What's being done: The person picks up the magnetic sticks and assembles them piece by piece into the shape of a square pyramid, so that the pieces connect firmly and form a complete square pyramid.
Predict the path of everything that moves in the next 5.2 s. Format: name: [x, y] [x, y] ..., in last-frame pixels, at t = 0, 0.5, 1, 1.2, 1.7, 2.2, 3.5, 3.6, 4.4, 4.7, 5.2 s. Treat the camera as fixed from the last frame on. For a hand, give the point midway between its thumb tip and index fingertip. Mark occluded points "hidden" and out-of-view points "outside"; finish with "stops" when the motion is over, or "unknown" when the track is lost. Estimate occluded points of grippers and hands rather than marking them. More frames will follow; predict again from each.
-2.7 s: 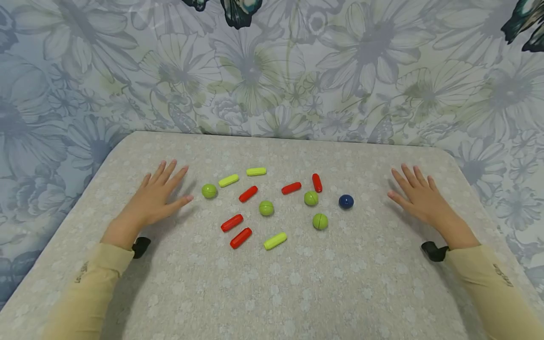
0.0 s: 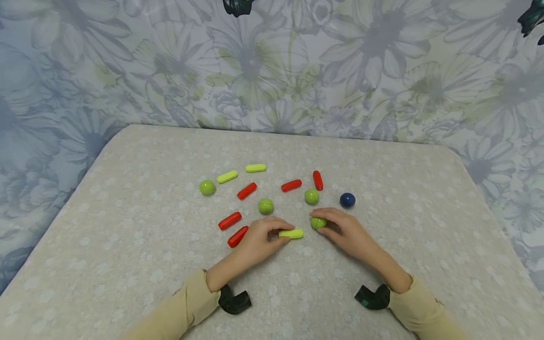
green magnetic ball: [318, 222] [318, 228] [310, 233] [309, 234] [310, 233] [310, 233] [313, 230] [313, 230] [312, 236] [301, 252] [296, 258]
green magnetic ball: [266, 206] [266, 206] [266, 206] [266, 206] [266, 206] [266, 206] [273, 228] [273, 228] [279, 214] [283, 216] [289, 217]
left hand: [286, 234] [284, 236] [285, 235] [284, 235] [271, 219] [264, 207] [269, 229] [268, 230] [269, 215] [274, 215] [237, 227]
right hand: [308, 223] [307, 231] [298, 234] [297, 234] [299, 234] [298, 234] [301, 231] [302, 231] [303, 234] [289, 253] [283, 261]

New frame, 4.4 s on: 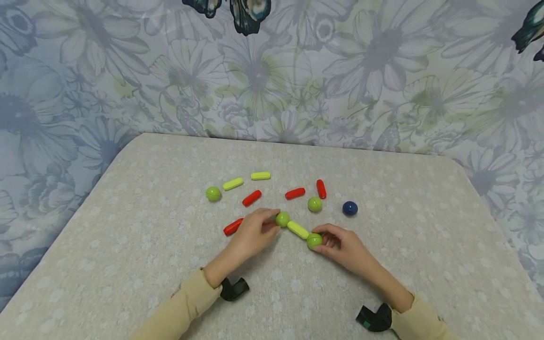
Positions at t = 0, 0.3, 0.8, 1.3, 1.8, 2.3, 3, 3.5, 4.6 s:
green magnetic ball: [314, 242] [304, 258] [299, 263] stops
green magnetic ball: [282, 219] [286, 222] [293, 222] stops
red magnetic stick: [243, 241] [243, 241] [243, 241] [248, 243] [268, 222] [275, 222] stops
green magnetic ball: [213, 194] [213, 194] [213, 194] [213, 194] [213, 194] [213, 194] [213, 194] [213, 194] [226, 193]
left hand: [273, 220] [278, 220] [242, 231] [242, 246] [261, 226] [268, 225] [268, 226] [245, 203] [223, 191]
right hand: [306, 239] [292, 257] [286, 265] [285, 265] [285, 264] [285, 263] [286, 221] stops

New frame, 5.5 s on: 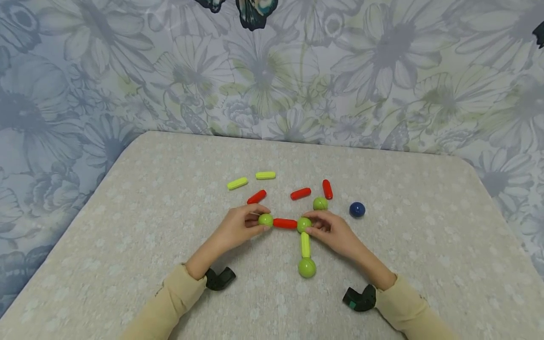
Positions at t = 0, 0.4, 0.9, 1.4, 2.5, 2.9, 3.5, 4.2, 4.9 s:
yellow-green magnetic stick: [305, 246] [305, 246] [290, 249] [281, 261] [282, 268] stops
green magnetic ball: [307, 267] [307, 267] [277, 265] [261, 265] stops
green magnetic ball: [304, 225] [305, 226] [303, 233] [303, 259] [304, 269] stops
red magnetic stick: [286, 224] [286, 224] [288, 221] [298, 237] [304, 247] stops
green magnetic ball: [266, 221] [268, 220] [274, 209] [295, 218] [305, 226] stops
red magnetic stick: [238, 224] [238, 224] [238, 224] [238, 224] [238, 224] [249, 220] [281, 223] stops
left hand: [262, 221] [260, 216] [284, 255] [268, 265] [232, 225] [239, 222] [271, 225] [274, 226] [269, 224]

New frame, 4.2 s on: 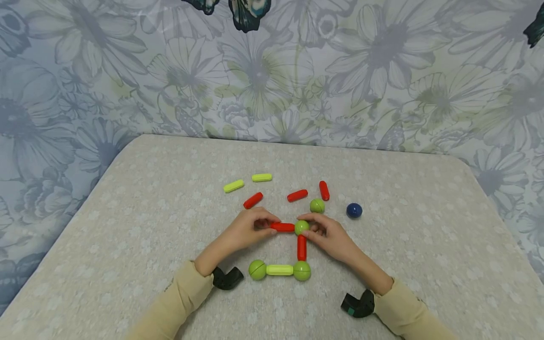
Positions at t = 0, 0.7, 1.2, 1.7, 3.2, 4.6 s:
green magnetic ball: [317, 206] [317, 206] [317, 206] [317, 206] [317, 204] [264, 227]
left hand: [271, 228] [266, 227] [257, 271] stops
right hand: [294, 225] [293, 228] [293, 227] [294, 226] [306, 203] [253, 228]

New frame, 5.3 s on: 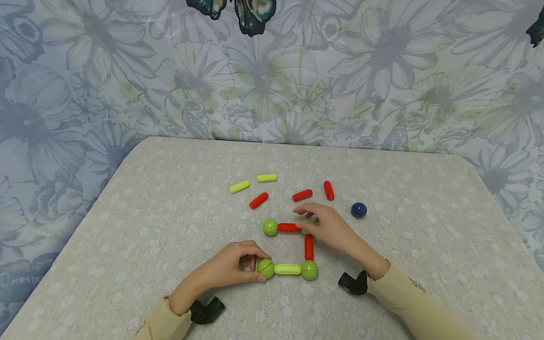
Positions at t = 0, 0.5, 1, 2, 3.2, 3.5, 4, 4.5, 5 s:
yellow-green magnetic stick: [240, 186] [240, 186] [240, 186] [236, 185] [270, 245] [271, 244] [275, 241] stops
left hand: [261, 269] [261, 268] [256, 224] [231, 187] [261, 243] [263, 243] [262, 235] [252, 197] [250, 200]
right hand: [288, 220] [303, 227] stops

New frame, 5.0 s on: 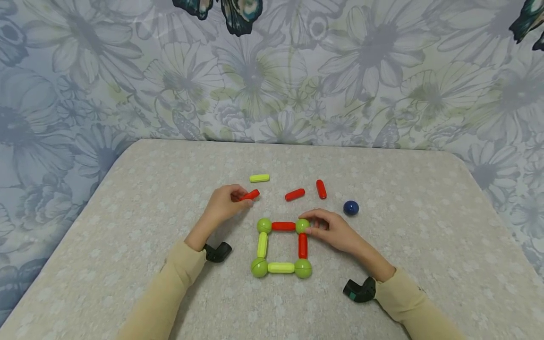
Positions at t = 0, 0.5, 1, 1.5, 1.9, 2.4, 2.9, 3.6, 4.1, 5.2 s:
yellow-green magnetic stick: [281, 268] [281, 268] [281, 268] [281, 268] [281, 268] [281, 268] [281, 268] [281, 268] [281, 268] [304, 236]
green magnetic ball: [259, 267] [259, 267] [259, 267] [259, 267] [259, 267] [259, 267] [259, 267] [259, 267] [258, 272] [302, 261]
green magnetic ball: [303, 268] [303, 268] [303, 268] [303, 268] [303, 268] [303, 268] [303, 268] [303, 268] [302, 265] [305, 220]
red magnetic stick: [303, 246] [303, 246] [303, 246] [303, 246] [303, 246] [303, 246] [303, 246] [303, 246] [299, 243] [287, 217]
green magnetic ball: [303, 226] [303, 225] [303, 225] [302, 225] [302, 225] [303, 225] [302, 225] [302, 225] [297, 224] [268, 214]
red magnetic stick: [284, 226] [284, 226] [284, 226] [284, 226] [284, 226] [284, 226] [284, 226] [284, 226] [278, 227] [266, 230]
green magnetic ball: [264, 226] [264, 226] [264, 226] [264, 226] [264, 226] [264, 226] [264, 226] [264, 226] [258, 229] [260, 251]
yellow-green magnetic stick: [262, 246] [262, 246] [262, 246] [262, 246] [262, 246] [262, 246] [262, 246] [262, 246] [257, 245] [279, 256]
red magnetic stick: [251, 195] [259, 218] [258, 243] [260, 249] [261, 253] [259, 253] [258, 255] [258, 256] [257, 261] [301, 251]
left hand: [243, 200] [253, 221] [254, 245] [257, 252] [257, 256] [256, 257] [254, 261] [253, 219] [258, 230] [257, 252]
right hand: [295, 225] [296, 224] [297, 224] [295, 225] [295, 224] [295, 224] [296, 224] [301, 243] [291, 266] [296, 219]

